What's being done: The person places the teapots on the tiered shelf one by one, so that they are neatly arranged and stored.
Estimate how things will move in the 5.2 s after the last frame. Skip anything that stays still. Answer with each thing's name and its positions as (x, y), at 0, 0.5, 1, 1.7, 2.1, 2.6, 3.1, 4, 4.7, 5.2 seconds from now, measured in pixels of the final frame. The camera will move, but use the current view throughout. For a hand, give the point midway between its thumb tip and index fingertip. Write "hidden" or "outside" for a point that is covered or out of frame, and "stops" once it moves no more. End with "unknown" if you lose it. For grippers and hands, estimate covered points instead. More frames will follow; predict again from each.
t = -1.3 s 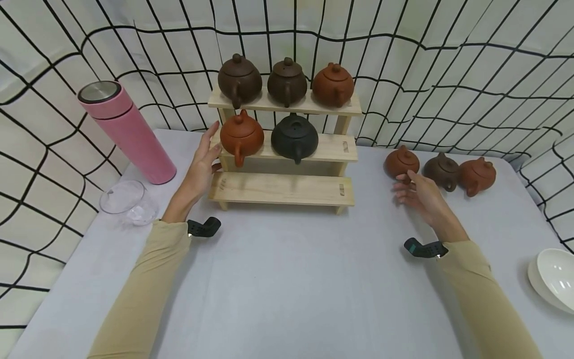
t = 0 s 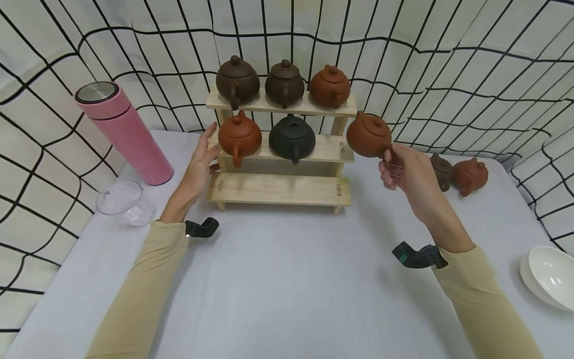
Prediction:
reddish-brown clay teapot: (369, 135) (343, 139) (338, 139) stops
dark brown clay teapot: (440, 171) (440, 171) (440, 171) (440, 171) (440, 171) (440, 171) (440, 171) (440, 171) (431, 162) (400, 121)
right hand: (375, 153) (348, 155) (333, 157) (325, 158) (325, 160) (332, 156) (414, 159) (416, 180) (424, 172) (409, 153)

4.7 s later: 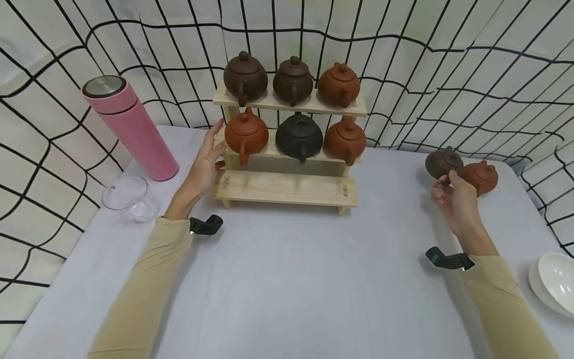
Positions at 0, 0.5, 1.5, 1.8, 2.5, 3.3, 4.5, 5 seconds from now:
dark brown clay teapot: (444, 165) (420, 124) (267, 183) (261, 182) (250, 176) stops
right hand: (432, 174) (421, 155) (268, 201) (258, 201) (229, 200) (284, 215) (462, 189) (450, 182)

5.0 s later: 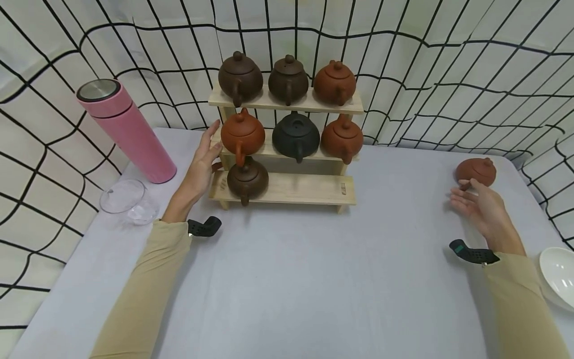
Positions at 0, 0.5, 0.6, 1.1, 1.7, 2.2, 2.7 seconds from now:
reddish-brown clay teapot: (475, 173) (477, 170) (477, 169) (457, 130) (340, 162) (311, 193) (310, 184)

